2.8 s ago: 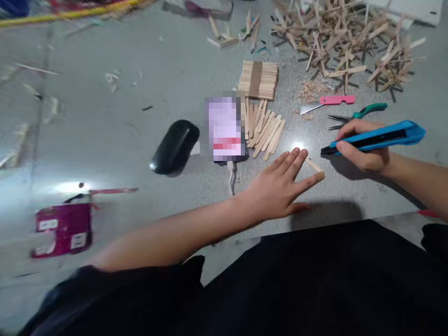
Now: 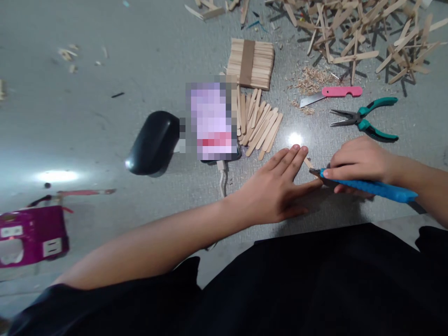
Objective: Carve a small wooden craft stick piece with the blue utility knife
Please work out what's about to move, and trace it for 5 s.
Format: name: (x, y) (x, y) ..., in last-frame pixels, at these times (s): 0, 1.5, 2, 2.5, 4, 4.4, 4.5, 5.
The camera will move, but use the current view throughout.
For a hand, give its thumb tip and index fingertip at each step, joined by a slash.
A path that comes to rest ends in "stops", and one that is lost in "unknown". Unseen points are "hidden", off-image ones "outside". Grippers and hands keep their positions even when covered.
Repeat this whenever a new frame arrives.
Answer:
blue utility knife: (364, 186) (363, 179) (363, 175) (366, 178) (373, 178) (364, 177) stops
left hand: (302, 208)/(322, 181) (296, 203)/(314, 184) (293, 202)/(312, 186) (293, 200)/(311, 185) (295, 196)/(319, 181) (298, 202)/(322, 178) (298, 202)/(322, 178) (300, 209)/(324, 176)
right hand: (330, 188)/(324, 180) (326, 181)/(327, 180) (324, 180)/(334, 184) (329, 186)/(338, 185) (336, 179)/(327, 177) (321, 177)/(323, 168) (320, 177)/(325, 167) (322, 176)/(321, 169)

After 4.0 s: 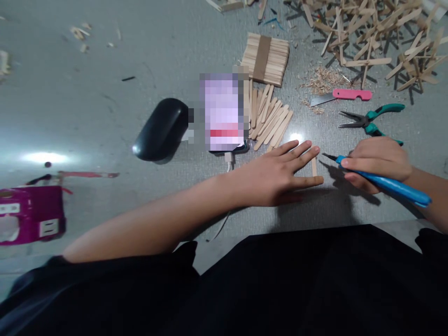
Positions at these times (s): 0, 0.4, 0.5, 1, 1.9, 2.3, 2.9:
blue utility knife: (378, 179) (368, 178) (368, 179) (367, 180) (364, 182) (364, 185) (365, 188)
left hand: (298, 194)/(322, 180) (300, 199)/(326, 177) (300, 200)/(326, 177) (301, 207)/(328, 176) (303, 214)/(333, 176) (304, 214)/(334, 174) (304, 228)/(332, 174)
right hand: (341, 179)/(334, 175) (327, 176)/(329, 168) (326, 176)/(330, 167) (327, 175)/(328, 168) (327, 177)/(327, 171) unknown

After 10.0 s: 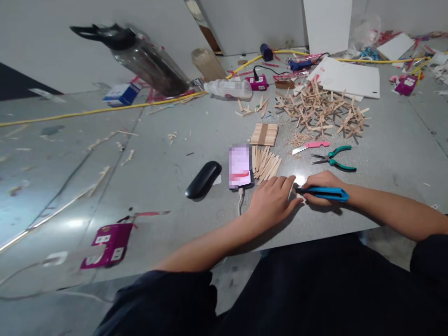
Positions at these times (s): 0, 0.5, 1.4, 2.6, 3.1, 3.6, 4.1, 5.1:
blue utility knife: (323, 192) (323, 184) (324, 192) (323, 198) (326, 198) (327, 205) (327, 210) (326, 218)
small wooden craft stick: (297, 193) (298, 193) (300, 193) (297, 194) (298, 195) (296, 199) (296, 204) (292, 209)
left hand: (299, 200)/(292, 180) (300, 193)/(293, 176) (305, 200)/(296, 174) (299, 197)/(293, 178) (288, 189)/(292, 184) (284, 194)/(292, 191) (288, 199)/(291, 198) (286, 201)/(291, 197)
right hand: (304, 197)/(303, 194) (304, 193)/(304, 190) (304, 198)/(304, 193) (303, 201)/(303, 197) (305, 202)/(302, 198) (305, 209)/(302, 204) (305, 213)/(300, 206) (304, 216)/(296, 215)

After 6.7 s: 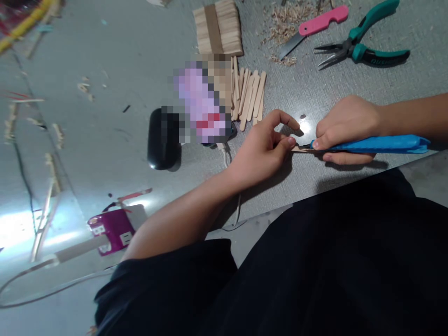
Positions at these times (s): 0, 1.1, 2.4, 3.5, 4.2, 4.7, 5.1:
blue utility knife: (368, 145) (370, 149) hidden (346, 152) (354, 158) stops
small wooden craft stick: (306, 151) (305, 150) (302, 146) (293, 139) (303, 143) stops
left hand: (299, 141)/(295, 134) (293, 143)/(297, 136) (293, 142)/(295, 133) (295, 132)/(290, 125) (300, 136)/(292, 129) (298, 137)/(295, 130) (296, 139)/(294, 131)

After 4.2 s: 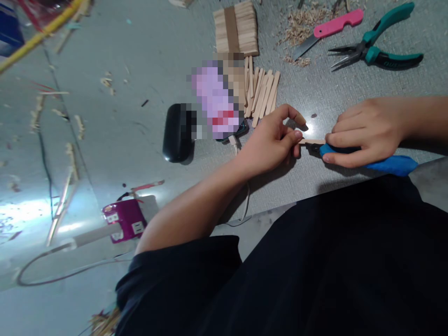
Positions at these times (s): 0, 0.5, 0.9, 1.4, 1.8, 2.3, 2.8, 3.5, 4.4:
blue utility knife: (363, 158) (362, 158) (363, 158) (365, 155) (366, 153) (355, 159) (355, 151) (354, 158) (366, 156)
small wooden craft stick: (312, 142) (312, 143) (313, 143) (312, 143) (310, 144) (309, 139) (303, 136) (307, 138) (312, 136)
left hand: (310, 135)/(302, 128) (308, 136)/(305, 129) (305, 138)/(304, 130) (306, 137)/(303, 131) (303, 137)/(304, 130) (311, 127)/(299, 127) (308, 124)/(298, 122) (304, 134)/(302, 125) (304, 138)/(301, 127)
right hand: (333, 159)/(333, 155) (335, 162)/(331, 156) (337, 162)/(327, 156) (336, 159)/(326, 155) (335, 152)/(322, 158) (327, 160)/(327, 154) (327, 151)/(330, 144) (332, 164)/(325, 156) (331, 155)/(327, 148)

